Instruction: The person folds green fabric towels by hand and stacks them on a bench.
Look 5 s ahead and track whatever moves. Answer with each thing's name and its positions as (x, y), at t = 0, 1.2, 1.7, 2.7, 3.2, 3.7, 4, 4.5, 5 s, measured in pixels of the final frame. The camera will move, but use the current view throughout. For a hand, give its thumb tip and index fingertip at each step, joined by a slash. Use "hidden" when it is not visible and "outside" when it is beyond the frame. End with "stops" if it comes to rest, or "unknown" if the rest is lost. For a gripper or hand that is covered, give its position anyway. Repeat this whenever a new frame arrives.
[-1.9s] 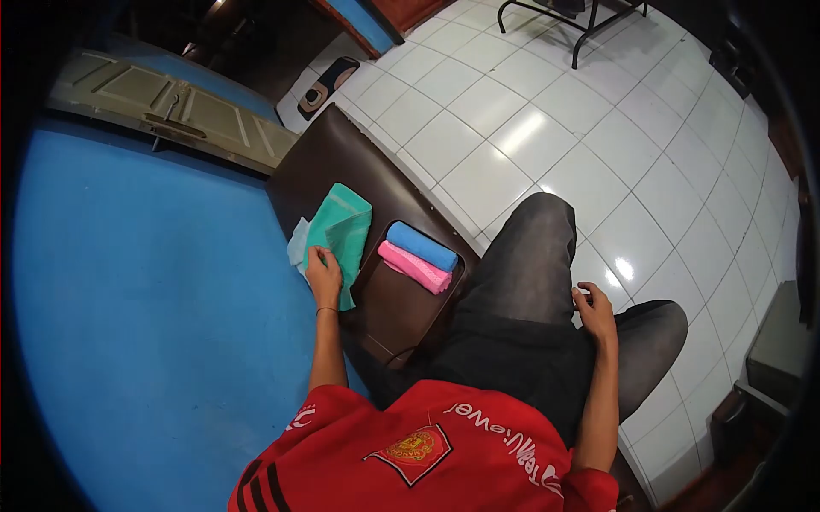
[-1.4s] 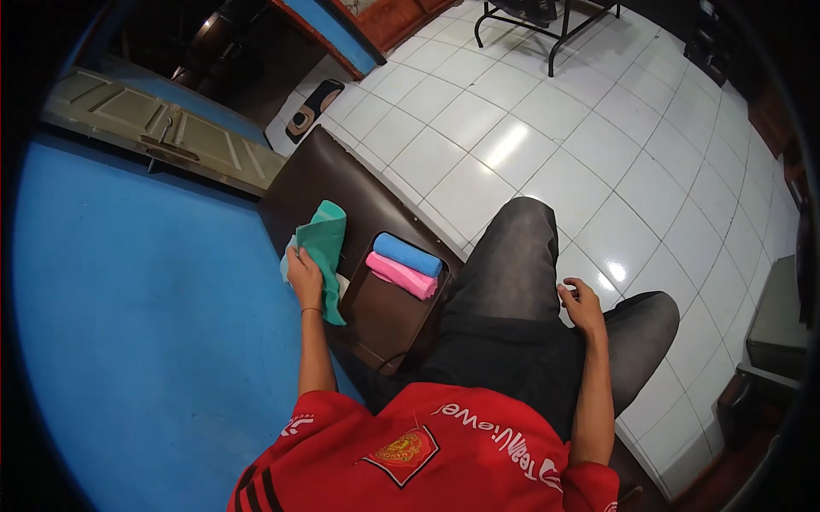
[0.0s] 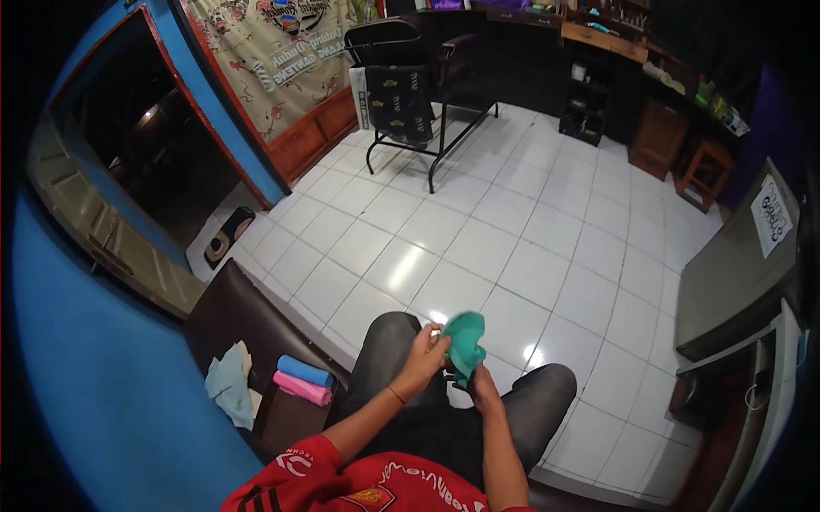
green hand towel: (464, 343) (452, 359) (451, 343) (446, 349) (449, 349) (464, 338) (458, 344) (470, 339) (468, 346)
left hand: (449, 336)/(448, 329) (448, 350)/(451, 352) (452, 352)/(451, 349) (441, 353)/(444, 349) (448, 345)/(441, 336) (427, 332)/(432, 327) (430, 323)/(434, 321) (432, 331)/(431, 331) (442, 345)/(442, 345)
right hand: (473, 354)/(453, 356) (455, 355)/(457, 355) (446, 366)/(455, 358) (447, 358)/(463, 350) (453, 354)/(455, 352) (494, 351)/(499, 349) (482, 347)/(499, 342) (502, 352)/(506, 354) (498, 357)/(501, 352)

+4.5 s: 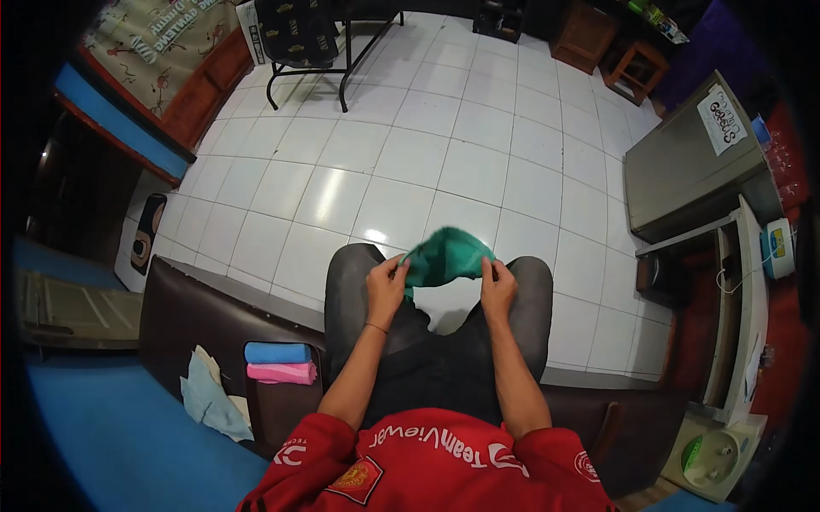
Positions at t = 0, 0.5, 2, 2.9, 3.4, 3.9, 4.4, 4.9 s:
green hand towel: (446, 256) (444, 264) (442, 266) (442, 276) (444, 267) (442, 274) (443, 268) (538, 264)
left hand: (403, 259)/(401, 259) (416, 271)/(414, 271) (428, 271)/(428, 264) (432, 276)/(436, 267) (416, 270)/(420, 261) (415, 269)/(416, 261) (415, 266)/(414, 257) (492, 283)/(509, 271)
right hand: (483, 262)/(487, 264) (478, 268)/(480, 262) (438, 280)/(442, 272) (455, 276)/(454, 262) (469, 271)/(472, 261) (467, 271)/(472, 261) (471, 267)/(474, 258) (582, 306)/(587, 295)

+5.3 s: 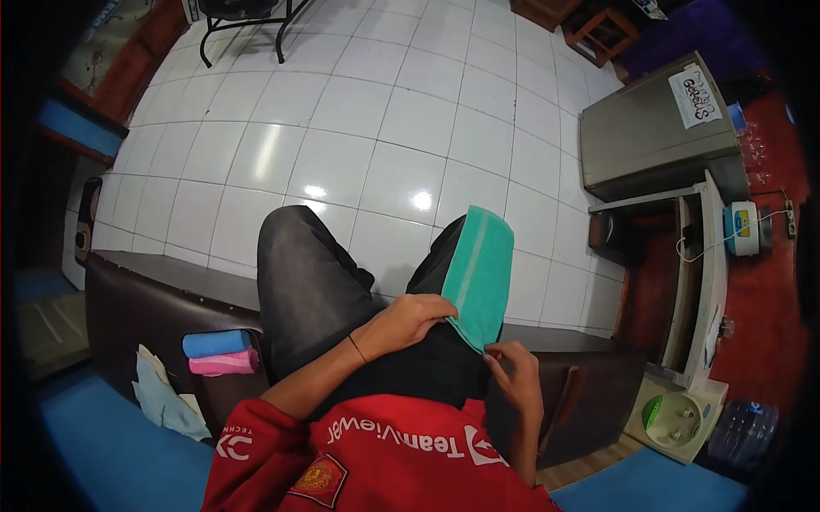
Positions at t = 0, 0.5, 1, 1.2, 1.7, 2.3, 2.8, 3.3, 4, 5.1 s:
green hand towel: (478, 278) (507, 288) (567, 258) (608, 260) (469, 289) (465, 299) (468, 300) (467, 301) (463, 303) (464, 307)
left hand: (442, 320)/(455, 312) (491, 331)/(492, 290) (550, 232)/(576, 212) (577, 237)/(611, 228) (419, 347)/(447, 343) (493, 231)/(497, 222) (504, 231)/(503, 228) (503, 233)/(502, 229) (500, 240)/(496, 237) (500, 281)/(501, 252)
right hand: (489, 358)/(493, 347) (535, 302)/(541, 286) (634, 260)/(628, 236) (671, 296)/(663, 268) (479, 369)/(479, 366) (483, 367)/(488, 363) (484, 369)/(490, 369) (483, 373)/(489, 370) (481, 373)/(488, 372) (524, 340)/(526, 326)

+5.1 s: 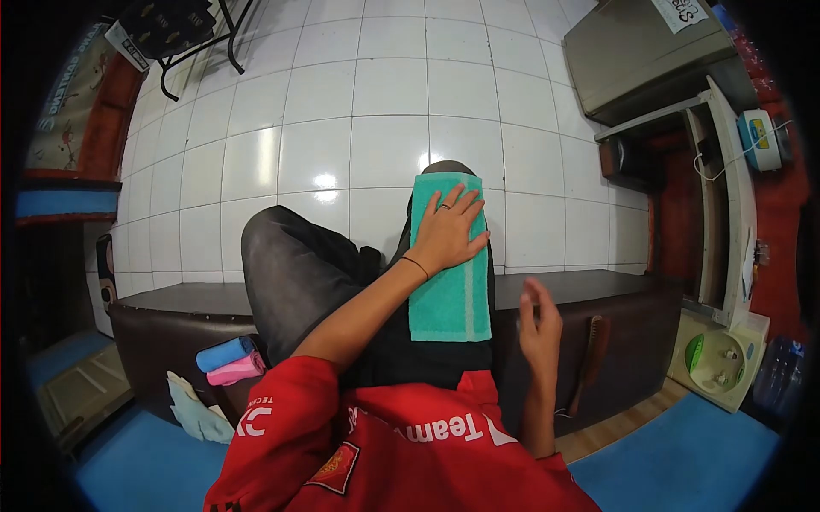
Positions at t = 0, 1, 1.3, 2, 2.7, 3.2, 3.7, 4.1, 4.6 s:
green hand towel: (450, 271) (439, 256) (438, 251) (458, 237) (428, 264) (424, 257) (419, 262) (425, 261) (420, 271)
wooden brush: (593, 357) (593, 357) (593, 357) (593, 357) (590, 349) (457, 299) (495, 245) (510, 204) (444, 196)
left hand: (484, 235)/(480, 203) (470, 353)/(484, 326) (469, 352)/(484, 326) (387, 221)/(361, 196) (445, 360)/(464, 334) (444, 350)/(464, 332) (439, 347)/(461, 334) (436, 349)/(455, 335) (430, 362)/(446, 339)
right hand: (520, 299)/(521, 282) (449, 197)/(451, 178) (416, 246)/(418, 221) (518, 277)/(537, 250) (578, 359)/(597, 359) (480, 316)/(473, 290) (518, 267)/(518, 240) (521, 218)/(525, 198) (447, 197)/(460, 190)

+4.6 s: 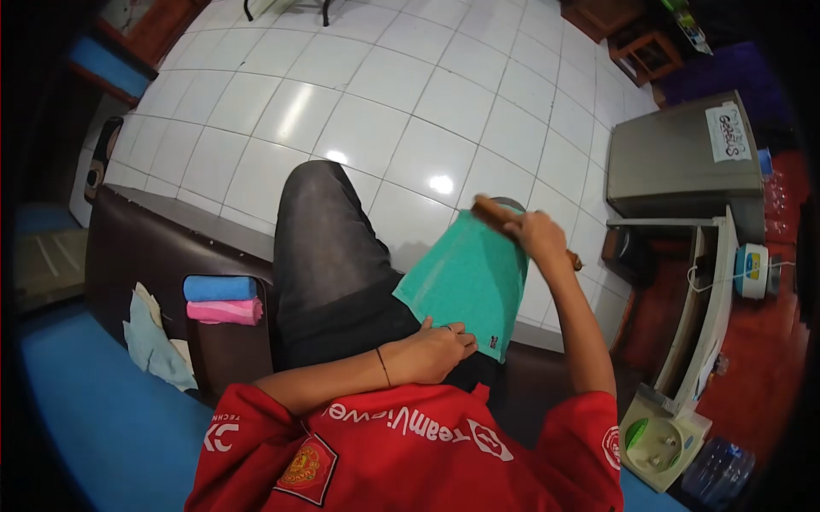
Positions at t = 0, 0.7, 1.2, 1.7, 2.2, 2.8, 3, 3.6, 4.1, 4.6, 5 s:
green hand towel: (469, 279) (466, 276) (477, 277) (517, 230) (527, 226) (481, 260) (479, 262) (473, 263) (470, 261) (468, 246) (474, 252)
wooden brush: (510, 224) (514, 185) (550, 238) (646, 244) (425, 404) (542, 310) (539, 304) (520, 206) (478, 231) (438, 264) (518, 166)
left hand: (450, 364)/(470, 347) (455, 362)/(470, 349) (465, 211)/(454, 209) (496, 138)/(488, 137) (601, 280)/(611, 277) (430, 280)/(418, 252) (422, 276)/(417, 245) (416, 291)/(408, 263) (447, 352)/(461, 303) (448, 351)/(462, 307) (448, 345)/(463, 300)
right hand: (507, 226)/(517, 224) (507, 191)/(522, 181) (529, 245)/(528, 242) (599, 243)/(600, 240) (437, 387)/(441, 368) (516, 320)/(524, 313) (523, 321)/(548, 294) (520, 221)/(523, 203) (487, 242)/(485, 227) (463, 269)/(452, 262) (533, 182)/(538, 168)

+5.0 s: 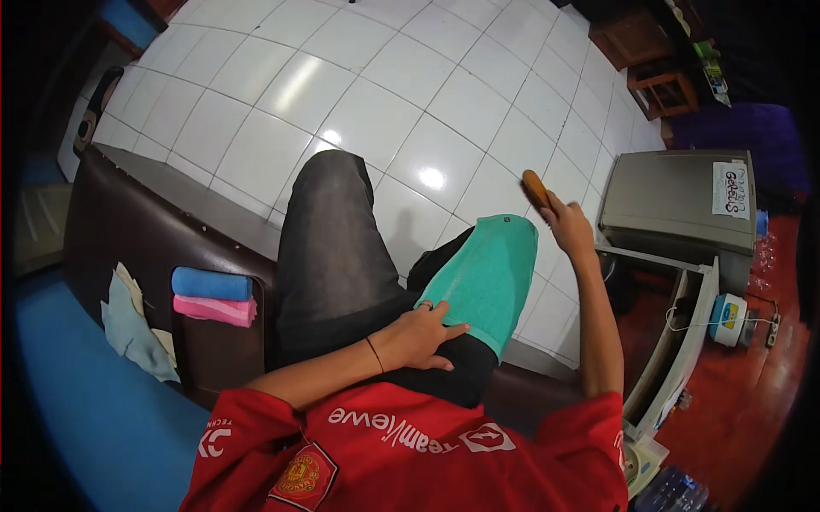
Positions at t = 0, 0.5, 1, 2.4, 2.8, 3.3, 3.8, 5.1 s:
green hand towel: (486, 279) (489, 286) (497, 280) (538, 283) (492, 276) (494, 284) (495, 285) (483, 286)
wooden brush: (542, 201) (522, 279) (519, 315) (589, 329) (535, 337) (499, 333) (553, 289) (546, 234)
left hand: (448, 366)/(468, 325) (447, 367)/(467, 330) (446, 367)/(469, 331) (515, 241)/(522, 228) (423, 269)/(433, 250) (461, 373)/(489, 348) stops
right hand: (548, 214)/(555, 200) (527, 300)/(533, 277) (526, 338)/(534, 316) (567, 326)/(574, 320) (515, 345)/(520, 341) (501, 355)/(513, 330) (555, 292)/(562, 283) (549, 240)/(562, 236)

